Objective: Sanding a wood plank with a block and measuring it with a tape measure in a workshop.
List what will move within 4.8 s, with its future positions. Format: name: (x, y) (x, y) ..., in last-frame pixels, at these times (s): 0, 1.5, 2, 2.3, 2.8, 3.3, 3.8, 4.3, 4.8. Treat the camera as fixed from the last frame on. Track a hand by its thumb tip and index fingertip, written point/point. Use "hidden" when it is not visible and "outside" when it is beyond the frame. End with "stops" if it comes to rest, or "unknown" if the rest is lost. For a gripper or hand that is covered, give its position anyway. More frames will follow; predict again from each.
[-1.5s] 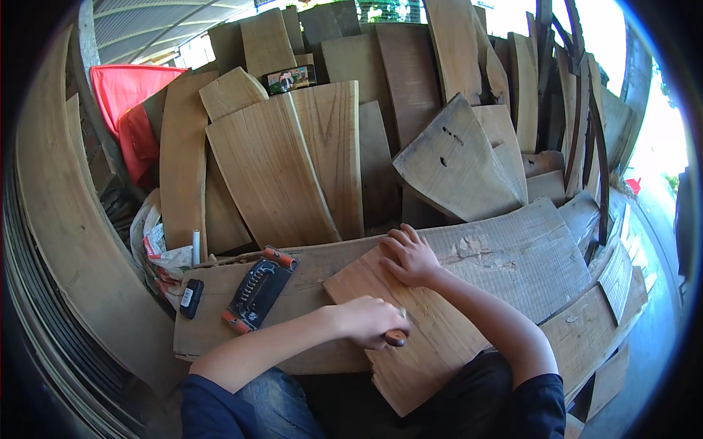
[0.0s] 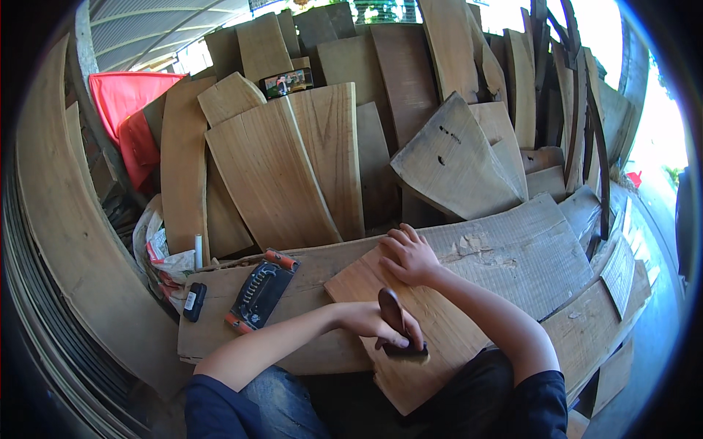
paintbrush with wooden handle: (397, 325) (378, 292) (395, 307) (366, 261) (437, 337) (391, 250) (423, 288) (420, 259) (448, 305)
left hand: (402, 349)/(417, 347) (379, 299)/(392, 295) (396, 316)/(404, 308) (367, 264)/(370, 254) (444, 346)/(433, 339) (390, 250)/(390, 243) (428, 291)/(423, 284) (408, 266)/(410, 254) (452, 310)/(447, 305)
right hand: (384, 261)/(383, 239) (384, 261)/(384, 239) (384, 261)/(383, 239) (388, 252)/(392, 228) (395, 254)/(399, 232) (408, 238)/(405, 226) (421, 225)/(414, 220) (434, 214)/(418, 226) (430, 220)/(420, 230)

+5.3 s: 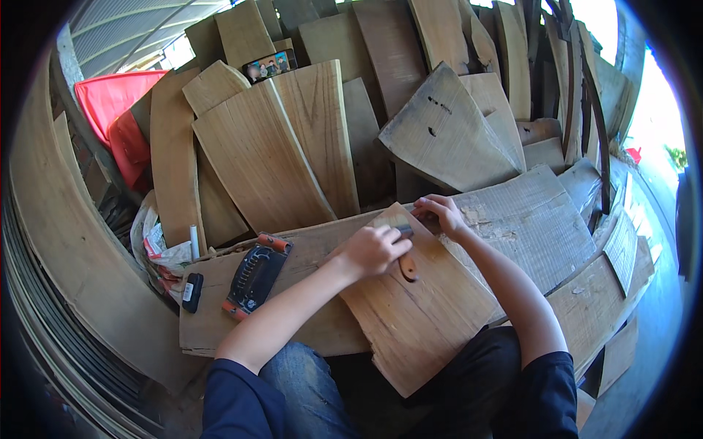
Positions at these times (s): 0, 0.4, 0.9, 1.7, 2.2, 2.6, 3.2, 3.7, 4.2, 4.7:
paintbrush with wooden handle: (404, 248) (461, 301) (412, 256) (411, 248) (435, 293) (407, 257) (404, 242) (424, 267) (419, 310) (295, 295)
left hand: (396, 250)/(407, 241) (470, 308)/(458, 304) (408, 262)/(413, 251) (408, 252)/(414, 239) (439, 301)/(443, 297) (402, 264)/(407, 254) (403, 244)/(404, 236) (420, 273)/(419, 269) (415, 322)/(420, 320) (303, 300)/(307, 281)

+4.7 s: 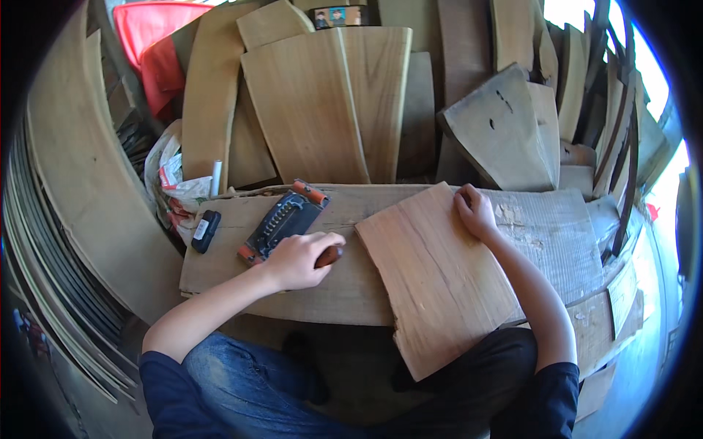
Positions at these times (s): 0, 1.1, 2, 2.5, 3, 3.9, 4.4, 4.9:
paintbrush with wooden handle: (326, 256) (315, 275) stops
metal tape measure strip: hidden outside outside (163, 391) (352, 321) (387, 155) (384, 160) (365, 159)
left hand: (333, 262)/(342, 243) (184, 374)/(174, 365) outside (159, 292)/(173, 310) (457, 228)/(423, 222) (378, 149)/(342, 145) (379, 156)/(360, 145) (353, 143)/(346, 135)
right hand: (458, 196)/(460, 195) (494, 184)/(492, 181) (476, 203)/(484, 186) (339, 355)/(322, 331) (369, 285)/(348, 282) (581, 293)/(572, 300) (525, 287)/(533, 287) (492, 288)/(492, 273)

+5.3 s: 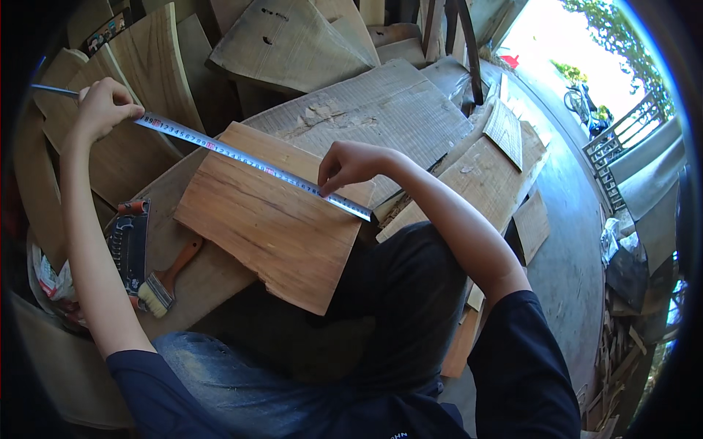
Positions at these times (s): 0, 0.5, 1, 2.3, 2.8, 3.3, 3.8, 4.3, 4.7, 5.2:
metal tape measure strip: (167, 126) (167, 115) (174, 101) (185, 105) (185, 104) (185, 105) (186, 107) (186, 107) (211, 125) (211, 141)
left hand: (137, 111)/(126, 113) (139, 92)/(125, 96) (161, 85)/(145, 83) (166, 85)/(155, 76) (167, 83)/(154, 79) (165, 82)/(154, 76) (167, 88)/(151, 83) (168, 86)/(153, 82) (201, 84)/(200, 87) (199, 107)/(198, 117)
right hand: (322, 195)/(322, 188) (315, 188)/(318, 184) (318, 187)/(314, 176) (317, 182)/(301, 171) (316, 181)/(301, 170) (317, 182)/(301, 172) (313, 181)/(299, 171) (313, 180)/(301, 170) stops

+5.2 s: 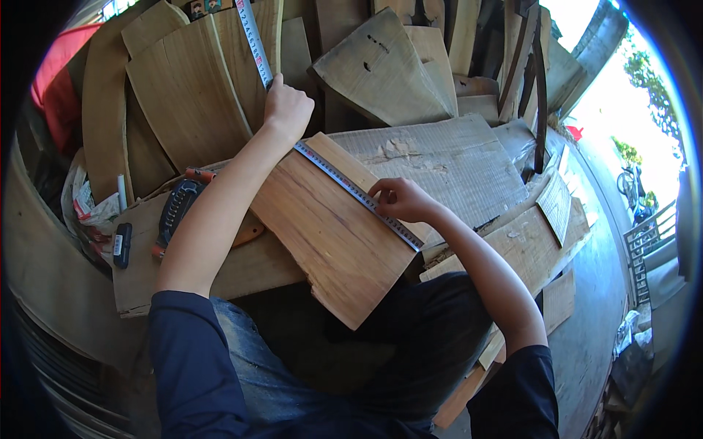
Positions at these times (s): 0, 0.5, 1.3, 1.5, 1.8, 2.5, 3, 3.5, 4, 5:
left hand: (294, 107)/(290, 116) (293, 110)/(292, 118) (296, 126)/(292, 123) (296, 126)/(292, 123) (296, 127)/(291, 124) (298, 126)/(293, 123) (298, 126)/(293, 123) (293, 123)/(291, 122) (298, 122)/(292, 122) (303, 118)/(294, 120)

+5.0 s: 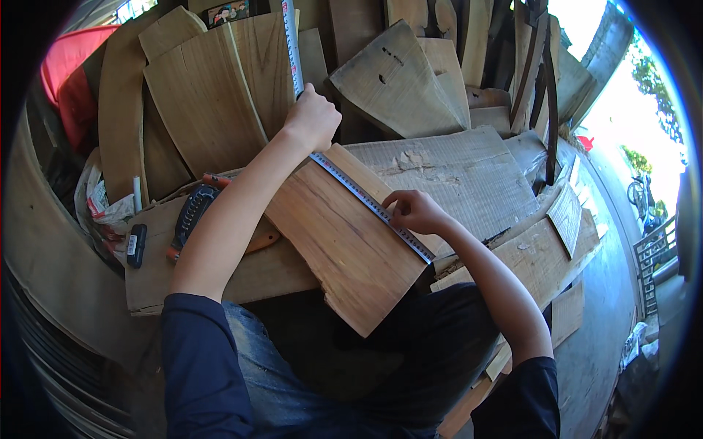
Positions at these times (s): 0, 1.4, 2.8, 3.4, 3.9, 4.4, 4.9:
metal tape measure strip: (314, 155) (270, 150) (354, 124) (217, 266) (233, 286) (237, 258) (241, 249)
left hand: (320, 130)/(312, 132) (305, 128)/(302, 133) (343, 148)/(366, 121) (186, 294)/(198, 277) (211, 293)/(221, 283) (216, 261)/(219, 256) (212, 253)/(221, 240)
right hand: (396, 220)/(386, 209) (399, 223)/(390, 209) (390, 202)/(394, 197) (357, 224)/(348, 206) (331, 266)/(327, 216) (330, 268)/(326, 217) unknown

